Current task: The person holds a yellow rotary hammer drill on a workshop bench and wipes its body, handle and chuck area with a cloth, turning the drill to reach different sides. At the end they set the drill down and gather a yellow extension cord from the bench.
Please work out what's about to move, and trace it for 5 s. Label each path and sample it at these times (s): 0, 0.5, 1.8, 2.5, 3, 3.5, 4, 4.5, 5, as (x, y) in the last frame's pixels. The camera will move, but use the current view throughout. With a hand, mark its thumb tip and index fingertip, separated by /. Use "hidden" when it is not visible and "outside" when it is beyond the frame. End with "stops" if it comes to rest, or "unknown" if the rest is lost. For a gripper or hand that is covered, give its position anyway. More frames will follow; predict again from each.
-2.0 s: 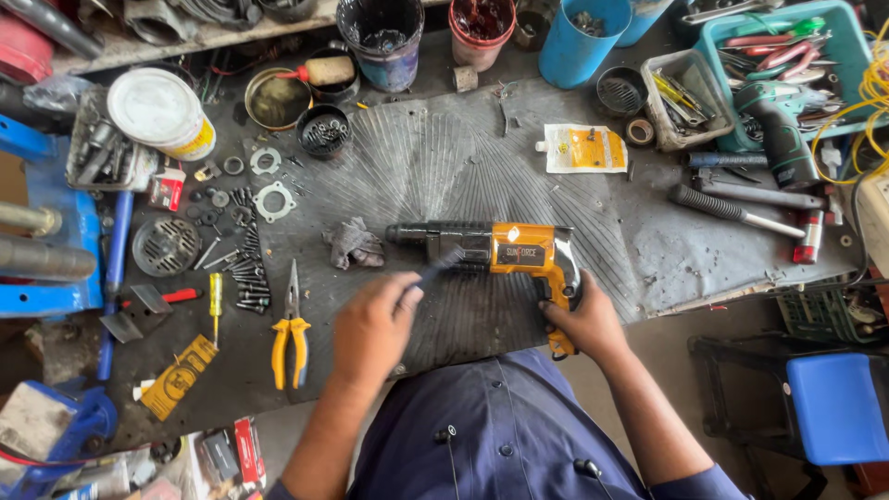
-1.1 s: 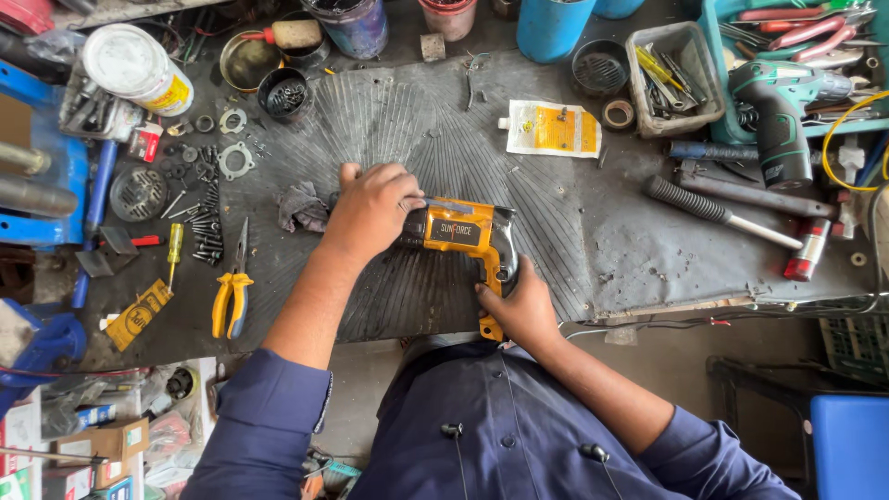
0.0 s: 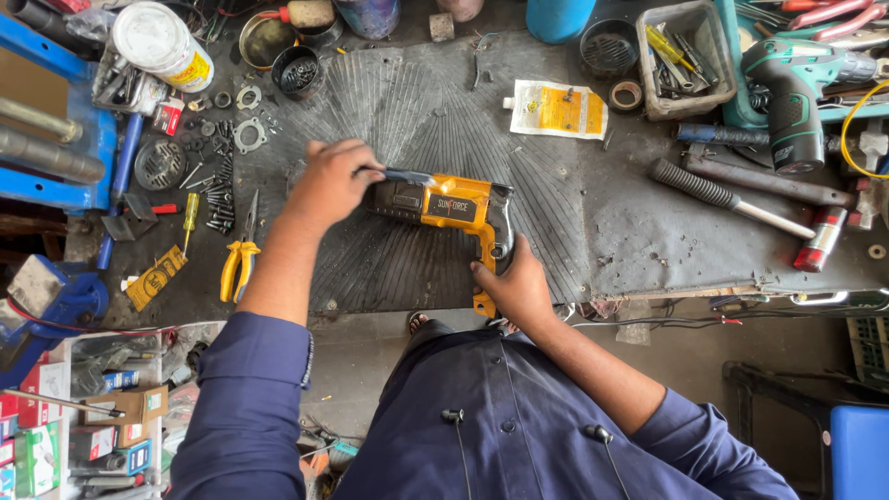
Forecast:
yellow and black rotary hammer drill: (447, 204) (420, 247) (415, 270) (417, 264) (465, 205) (437, 222) stops
blue toothbrush: (403, 176) (372, 224) (377, 280) (420, 318) (318, 228) (300, 237) (282, 245) stops
dirty grey rag: (296, 175) (296, 175) (296, 175) (296, 175) (296, 175) (314, 226) (373, 319) (343, 318) (394, 321)
left hand: (387, 172)/(379, 169) (346, 237)/(338, 234) (365, 303)/(356, 307) (394, 325)/(387, 322) (291, 218)/(281, 202) (272, 219)/(277, 225) (332, 329)/(344, 306) (273, 307)/(305, 295) (340, 392)/(373, 350)
right hand: (475, 267)/(503, 241) (501, 298)/(488, 257) (489, 314)/(473, 276) (485, 305)/(455, 252) (477, 305)/(494, 244) (435, 317)/(446, 282) (372, 348)/(380, 343) (372, 329)/(387, 324) (407, 290)/(402, 290)

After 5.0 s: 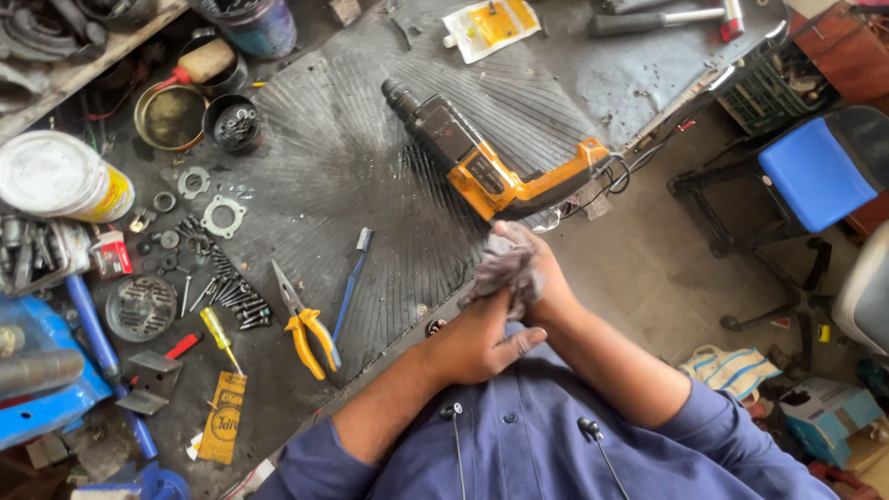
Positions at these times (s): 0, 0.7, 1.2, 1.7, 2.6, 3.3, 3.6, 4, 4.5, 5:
dirty grey rag: (507, 268) (677, 279) (863, 234) outside outside outside outside outside outside outside
left hand: (537, 333)/(530, 285) (681, 293)/(661, 271) (830, 192)/(865, 240) outside outside outside outside outside outside outside
right hand: (507, 230)/(499, 236) (723, 281)/(650, 272) outside outside outside outside outside outside outside outside

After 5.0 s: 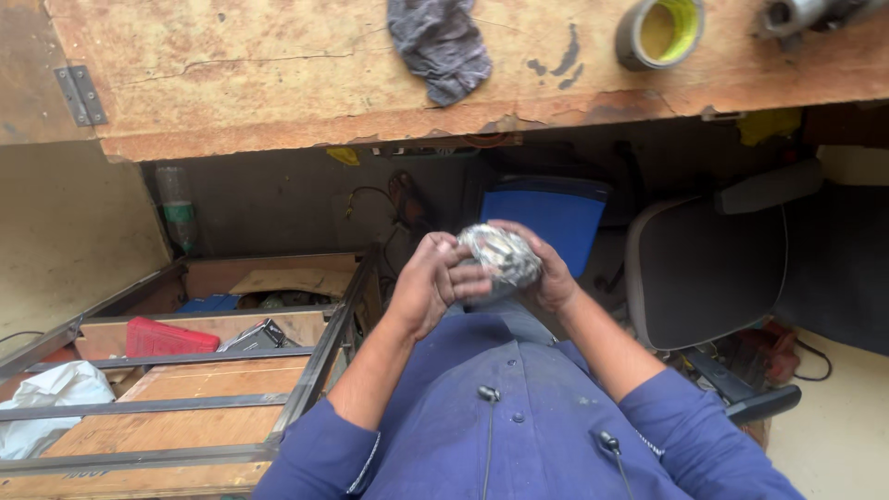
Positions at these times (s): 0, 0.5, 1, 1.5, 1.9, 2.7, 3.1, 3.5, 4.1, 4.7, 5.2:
dirty grey rag: (439, 44) (439, 44) (439, 44) (439, 44) (439, 44) (477, 394) (473, 496) outside outside stops
white cloth: hidden hidden (457, 291) (259, 243) (333, 271) (453, 447) outside outside outside outside outside
crumpled grey-white bundle of rags: (500, 256) (534, 289) (496, 282) (445, 228) hidden hidden hidden hidden hidden hidden hidden
left hand: (451, 237)/(461, 238) (513, 312)/(497, 287) (449, 295)/(443, 278) (185, 221)/(224, 222) (311, 224)/(332, 228) (449, 448)/(447, 422) outside outside outside outside outside
right hand: (522, 215)/(467, 200) (624, 289)/(510, 244) (494, 305)/(462, 239) (421, 215)/(427, 181) (408, 130)/(414, 126) (486, 412)/(459, 403) outside outside outside outside outside

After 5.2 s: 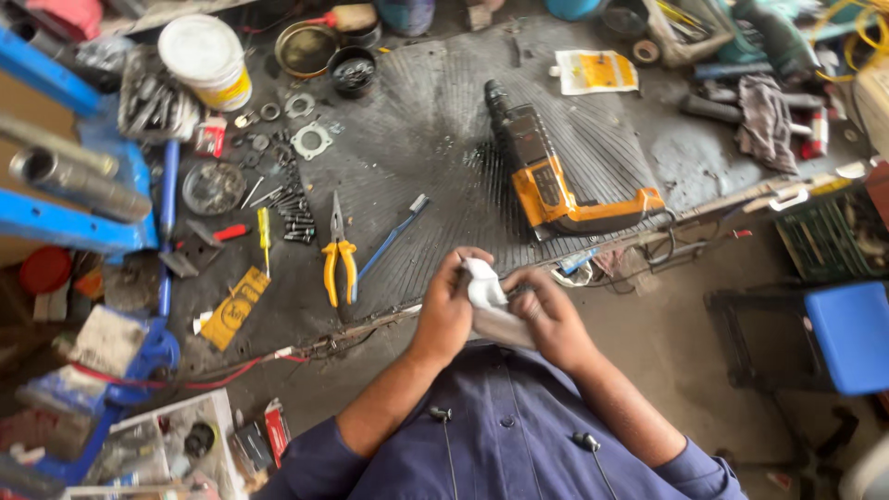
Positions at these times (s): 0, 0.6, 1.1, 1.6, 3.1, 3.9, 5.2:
yellow and black rotary hammer drill: (542, 181) (542, 181) (542, 181) (542, 181) (542, 181) (527, 119) (522, 128)
white cloth: (490, 301) (469, 308) (525, 307) (599, 252) (553, 198) (550, 160) (496, 198)
left hand: (477, 267)/(485, 261) (439, 273)/(425, 268) (472, 301)/(474, 283) (601, 278)/(600, 235) (548, 207)/(532, 194) (565, 173)/(544, 127) (472, 201)/(464, 186)
right hand: (509, 300)/(505, 287) (505, 332)/(508, 327) (578, 326)/(587, 310) (613, 265)/(600, 252) (612, 239)/(615, 189) (596, 243)/(598, 189) (581, 207)/(590, 148)

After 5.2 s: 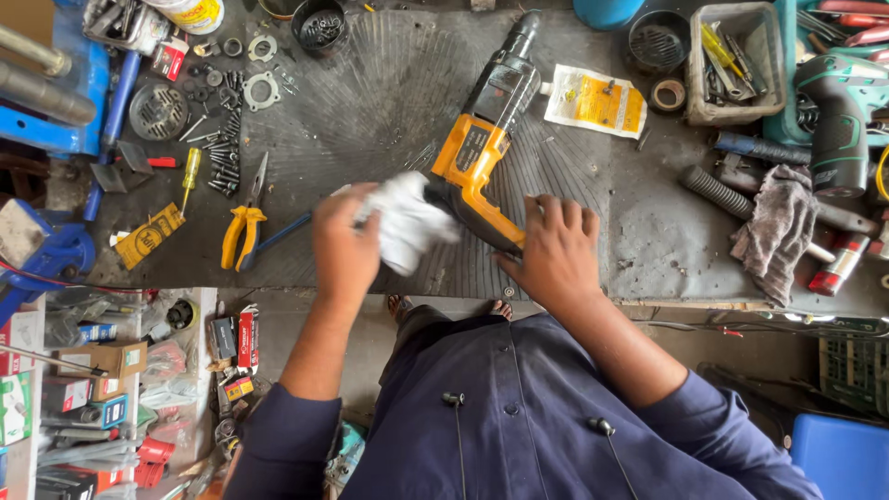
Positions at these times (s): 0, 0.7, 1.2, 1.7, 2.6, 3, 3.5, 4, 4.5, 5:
yellow and black rotary hammer drill: (479, 146) (481, 192) (480, 171) (483, 168) (491, 238) (504, 215) (495, 210) (482, 147) (494, 198) (485, 192)
white cloth: (406, 219) (458, 202) (472, 223) (474, 210) (482, 129) (490, 135) (477, 128) (472, 189) (482, 113) (436, 147)
left hand: (376, 214)/(372, 196) (493, 280)/(465, 224) (505, 307)/(485, 245) (517, 291)/(512, 239) (515, 177)/(488, 116) (509, 220)/(506, 167) (489, 197)/(502, 154) (501, 244)/(493, 197) (496, 173)/(475, 120) (481, 178)/(442, 135)
right hand: (499, 258)/(529, 198) (506, 295)/(529, 249) (502, 285)/(526, 252) (511, 287)/(529, 252) (505, 294)/(528, 259) (507, 296)/(530, 259) (505, 291)/(528, 256) (487, 285)/(504, 248) (481, 281)/(514, 240) (479, 283)/(511, 245)

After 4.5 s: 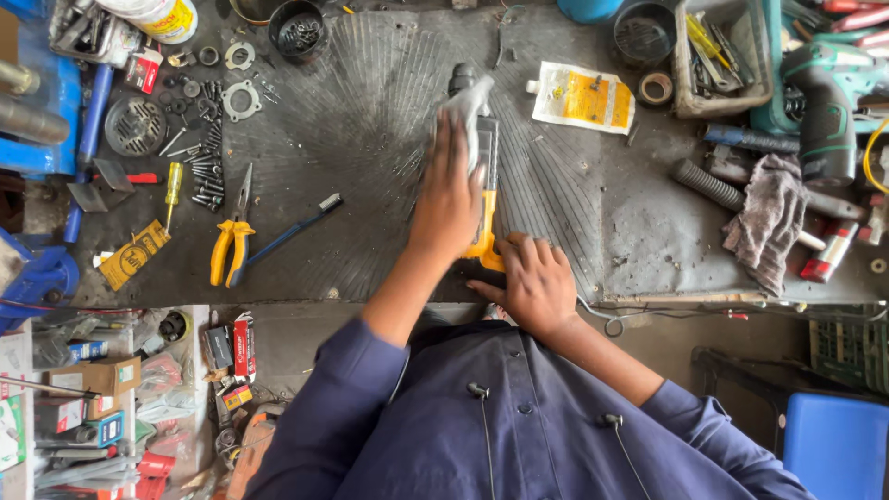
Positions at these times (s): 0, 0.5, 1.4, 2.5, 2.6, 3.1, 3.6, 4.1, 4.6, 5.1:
yellow and black rotary hammer drill: (482, 201) (477, 196) (476, 128) (456, 239) (459, 233) (465, 212) (473, 182) (477, 247) (453, 245) (462, 252)
white cloth: (465, 114) (420, 150) (479, 156) (302, 244) (313, 228) (529, 263) (488, 218) (418, 186) (409, 177) (438, 190)
left hand: (483, 174)/(459, 122) (468, 180)/(426, 138) (501, 215)/(506, 173) (287, 247)/(278, 213) (319, 243)/(306, 211) (537, 298)/(563, 253) (446, 237)/(480, 220) (457, 257)/(434, 199) (391, 181)/(403, 165) (429, 217)/(438, 200)
right hand: (473, 284)/(504, 241) (472, 285)/(501, 246) (478, 280)/(508, 252) (514, 306)/(518, 270) (509, 299)/(517, 263) (526, 285)/(519, 243) (525, 261)/(538, 234) (507, 296)/(514, 256) (505, 308)/(503, 251) (507, 309)/(506, 254)

